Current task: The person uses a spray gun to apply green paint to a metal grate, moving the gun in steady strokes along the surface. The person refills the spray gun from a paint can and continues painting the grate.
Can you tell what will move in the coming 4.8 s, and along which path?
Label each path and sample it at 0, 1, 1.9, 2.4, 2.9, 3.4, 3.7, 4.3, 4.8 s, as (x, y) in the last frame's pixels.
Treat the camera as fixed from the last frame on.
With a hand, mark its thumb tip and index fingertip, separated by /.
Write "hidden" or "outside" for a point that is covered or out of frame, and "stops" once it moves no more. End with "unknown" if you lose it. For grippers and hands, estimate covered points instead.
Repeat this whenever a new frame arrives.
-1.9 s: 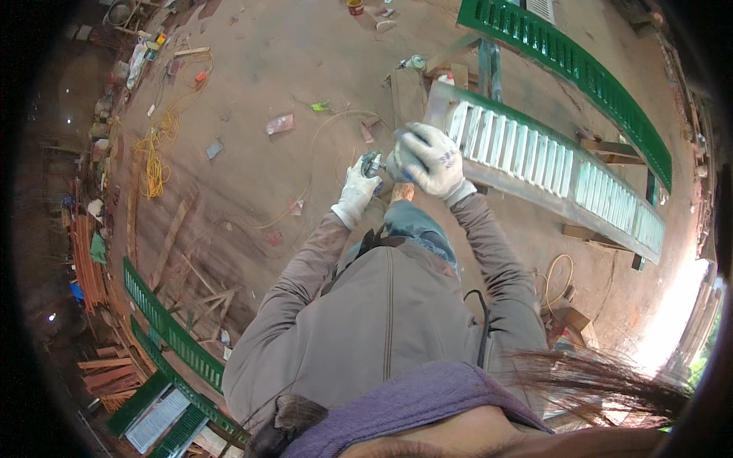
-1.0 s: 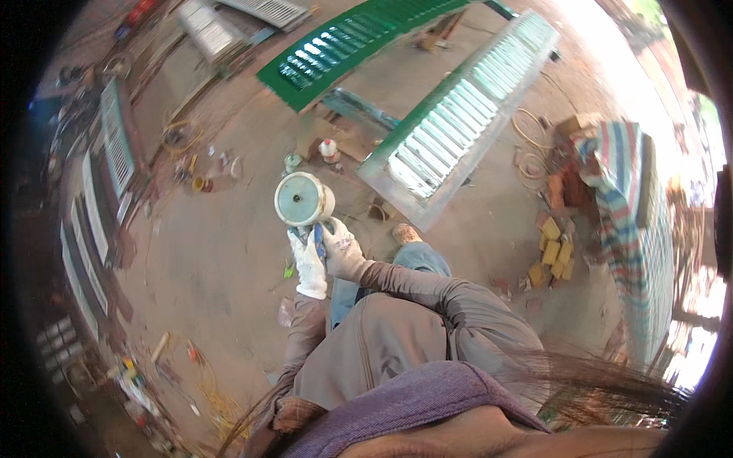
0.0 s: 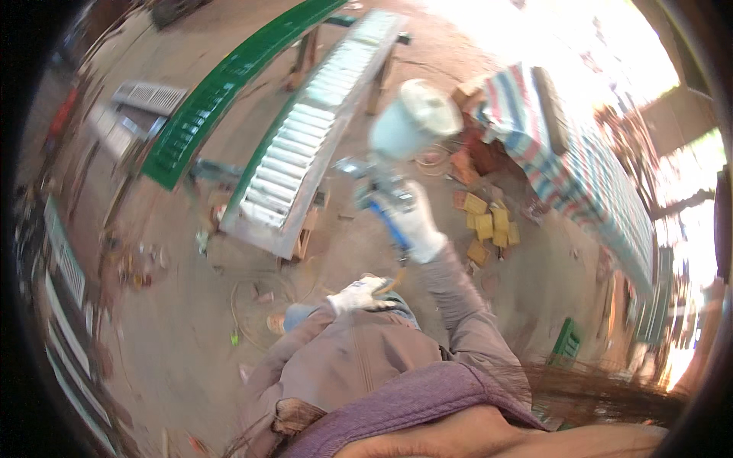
spray gun with white paint cup: (395, 147) (417, 157) (403, 194) (395, 192) (358, 160) (342, 101) (317, 121) (286, 147) (342, 111)
yellow air hose: (392, 283) (357, 324) (289, 300) (282, 298) (284, 299) (309, 285) (339, 301) (426, 217) (462, 162)
left hand: (390, 302)/(386, 286) (258, 341)/(264, 340) (263, 242)/(275, 232) (259, 246)/(274, 234) (277, 256)/(291, 246) (235, 265)/(236, 260) (269, 316)/(268, 315) (367, 320)/(364, 317) (421, 263)/(414, 268)
right hand: (371, 197)/(369, 174) (405, 186)/(400, 173) (384, 220)/(391, 205) (374, 218)/(381, 206) (337, 189)/(352, 174) (345, 140)/(347, 127) (332, 158)/(323, 135) (323, 169)/(310, 165) (376, 128)/(357, 129)

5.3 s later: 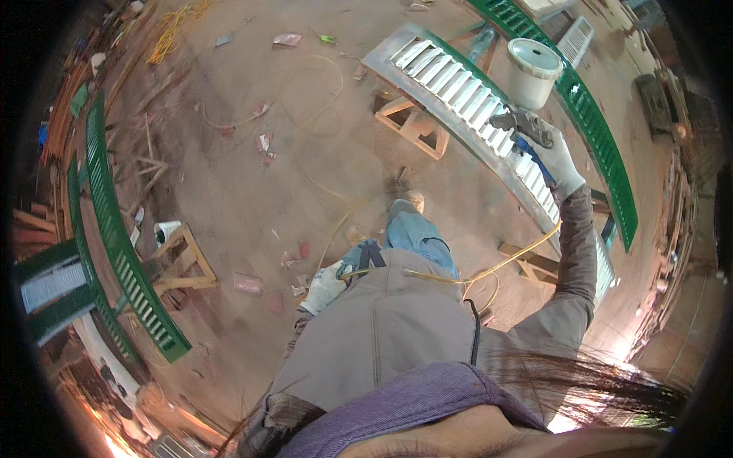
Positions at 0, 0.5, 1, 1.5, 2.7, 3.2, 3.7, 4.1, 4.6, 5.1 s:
spray gun with white paint cup: (528, 96) (532, 46) (507, 57) (526, 38) (606, 331) (633, 321) (625, 313) (643, 300) (633, 317) (646, 294)
yellow air hose: (452, 281) (494, 226) (494, 211) (473, 207) (545, 341) (589, 347) (596, 362) (599, 354) (601, 362) (602, 354)
left hand: (347, 268)/(345, 263) (388, 233)/(383, 227) (388, 224)/(379, 222) (367, 218)/(360, 206) (522, 280)/(519, 275) (566, 312)/(564, 304) (579, 349)/(576, 339) stops
right hand: (518, 135)/(514, 119) (522, 73)/(523, 65) (511, 88)/(503, 76) (517, 66)/(515, 52) (592, 336)/(598, 328) (622, 331)/(627, 322) (618, 329)/(619, 320) (633, 312)/(636, 304) (627, 331)/(628, 322) (635, 307)/(637, 301)

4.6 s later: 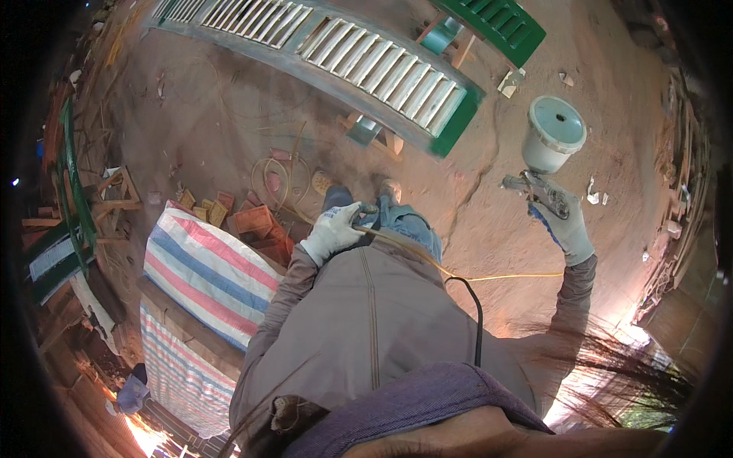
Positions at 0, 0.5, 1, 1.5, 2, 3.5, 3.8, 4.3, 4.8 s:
spray gun with white paint cup: (543, 160) (550, 85) (507, 106) (523, 61) (481, 78) (444, 63) (457, 34) (428, 43) (442, 5)
yellow air hose: (456, 277) (441, 248) (437, 269) (429, 242) (418, 265) (402, 257) (393, 245) (383, 248) (382, 220)
left hand: (373, 230)/(370, 209) (356, 223)/(354, 207) (349, 225)/(348, 205) (341, 225)/(340, 207) (337, 226)/(336, 208) (316, 212)/(314, 197) (313, 212)/(312, 196) stops
right hand: (533, 200)/(533, 177) (529, 123)/(532, 111) (505, 151)/(503, 135) (505, 99)/(507, 88) (476, 118)/(476, 106) (440, 106)/(443, 93) (448, 73)/(456, 61) (428, 85)/(430, 69) (431, 45)/(438, 28)

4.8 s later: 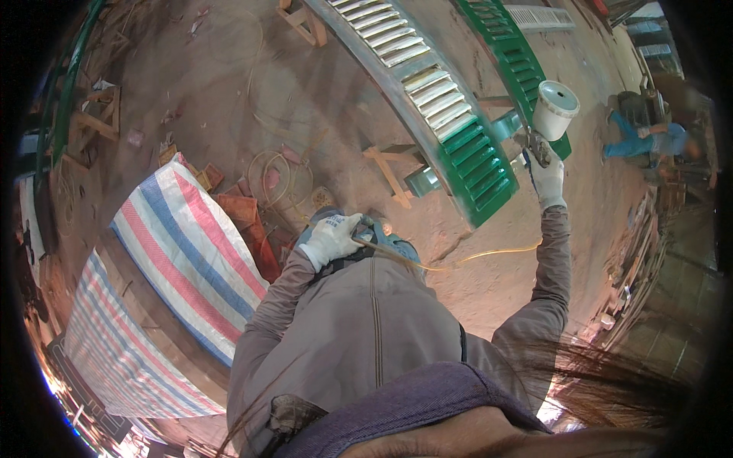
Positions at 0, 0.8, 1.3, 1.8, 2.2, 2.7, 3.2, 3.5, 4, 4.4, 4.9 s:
spray gun with white paint cup: (547, 127) (541, 115) (521, 111) (506, 108) (523, 90) (493, 86) (515, 74) (484, 69) (497, 52) (477, 48) (489, 50)
yellow air hose: (441, 269) (417, 256) (405, 261) (409, 235) (409, 203) (395, 193) (377, 178) (375, 186) (373, 165) (367, 168) (365, 162)
left hand: (367, 240)/(363, 223) (334, 221)/(331, 204) (329, 211)/(324, 196) (332, 180)/(333, 163) (338, 149)/(339, 135) (325, 132)/(325, 122) (306, 124)/(309, 114) (308, 121)/(311, 112) (304, 117)/(306, 111) (299, 114)/(303, 108) (296, 111)/(300, 103)
right hand: (526, 151)/(533, 139) (517, 136)/(523, 128) (503, 136)/(509, 128) (496, 138)/(498, 127) (504, 113)/(509, 105) (487, 114)/(489, 106) (492, 95)/(502, 89) (472, 93)/(476, 88) (480, 76)/(486, 67) (467, 72)/(473, 66) (475, 77)/(480, 72)

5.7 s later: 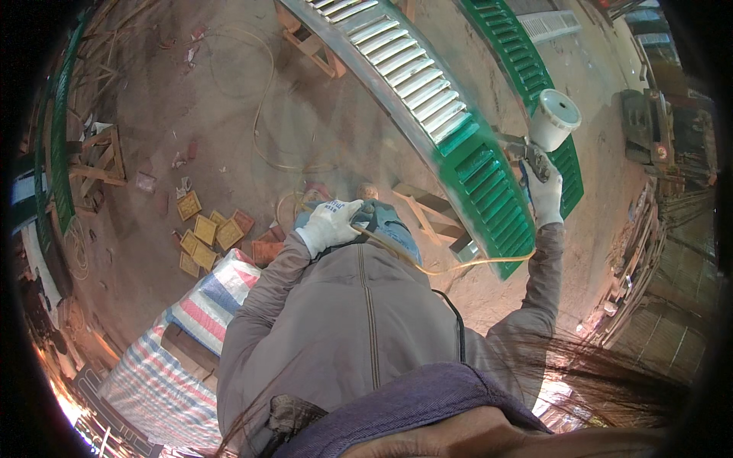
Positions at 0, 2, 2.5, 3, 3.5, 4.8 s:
spray gun with white paint cup: (544, 139) (514, 122) (517, 102) (525, 87) (493, 91) (518, 56)
yellow air hose: (435, 273) (420, 248) (396, 222) (384, 205) (387, 220) (383, 187)
left hand: (364, 228)/(364, 208) (350, 183)/(355, 166) (328, 164)/(335, 150) (315, 155)/(324, 143) (312, 146)/(318, 137) (311, 154)/(314, 135)
right hand: (523, 163)/(529, 150) (506, 159)/(511, 142) (499, 132)/(506, 120) (499, 109)/(508, 101) (482, 123)/(487, 113) (491, 78)/(501, 71)

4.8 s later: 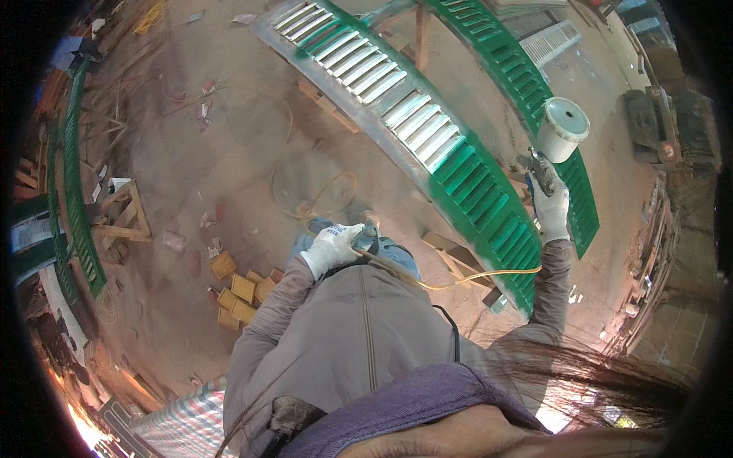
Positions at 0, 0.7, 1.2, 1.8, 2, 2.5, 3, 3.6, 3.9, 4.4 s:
spray gun with white paint cup: (553, 149) (523, 157) (539, 167) (504, 208) (489, 202) (478, 170) (561, 129) (514, 147) (533, 129) (503, 129)
yellow air hose: (438, 289) (456, 313) (345, 216) (347, 202) (331, 202) (361, 216) (390, 246) (403, 262) (412, 258) (411, 273)
left hand: (367, 254)/(366, 233) (383, 265)/(378, 244) (305, 196)/(293, 157) (132, 19)/(109, 25) (117, 34)/(102, 40) (248, 102)/(264, 71) (344, 224)/(348, 216) (322, 217)/(330, 205) (335, 221)/(338, 212) (336, 225)/(344, 211)
right hand: (528, 175)/(536, 163) (515, 194)/(518, 176) (521, 185)/(520, 168) (468, 230)/(472, 217) (456, 219)/(462, 203) (456, 196)/(467, 176) (529, 176)/(540, 148) (494, 182)/(499, 162) (510, 163)/(513, 146) (492, 167)/(492, 145)

